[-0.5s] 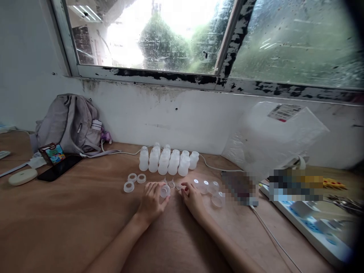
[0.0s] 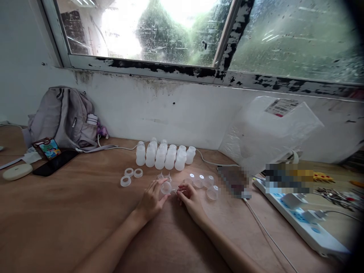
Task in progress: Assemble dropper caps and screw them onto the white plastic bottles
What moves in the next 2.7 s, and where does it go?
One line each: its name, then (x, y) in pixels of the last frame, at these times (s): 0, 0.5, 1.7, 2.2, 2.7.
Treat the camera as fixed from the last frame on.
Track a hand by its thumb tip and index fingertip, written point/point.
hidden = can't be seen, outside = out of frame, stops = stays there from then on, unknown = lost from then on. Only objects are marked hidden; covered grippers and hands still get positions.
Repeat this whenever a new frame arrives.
translucent white screw collar ring: (166, 187) (174, 195) (176, 196) (177, 198) (175, 199)
left hand: (167, 194)/(168, 180) (174, 203)/(175, 190) (178, 205)/(175, 191) (175, 202)/(177, 191) (173, 202)/(176, 196)
right hand: (178, 189)/(180, 188) (180, 196)/(179, 191) (183, 196)/(179, 191) (179, 199)/(178, 194) (178, 200)/(176, 197)

